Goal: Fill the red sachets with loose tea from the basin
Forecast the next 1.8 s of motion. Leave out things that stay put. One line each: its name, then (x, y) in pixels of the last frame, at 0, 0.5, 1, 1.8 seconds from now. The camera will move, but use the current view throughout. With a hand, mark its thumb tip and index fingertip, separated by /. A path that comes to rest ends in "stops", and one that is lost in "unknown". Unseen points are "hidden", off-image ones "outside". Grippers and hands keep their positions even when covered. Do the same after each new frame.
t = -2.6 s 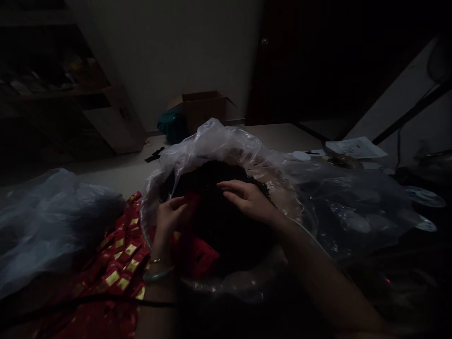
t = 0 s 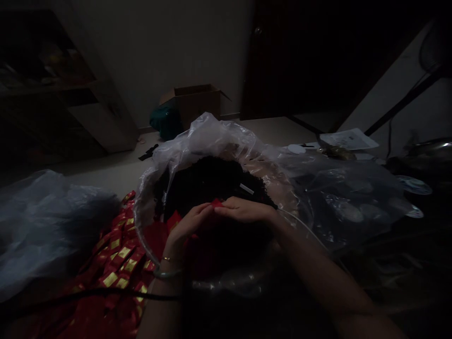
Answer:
red sachet with gold label: (213, 216) (213, 215) (205, 207) (201, 204)
right hand: (213, 211)/(217, 223) (217, 202)/(217, 217) (213, 197)/(209, 189) (207, 201)/(208, 201)

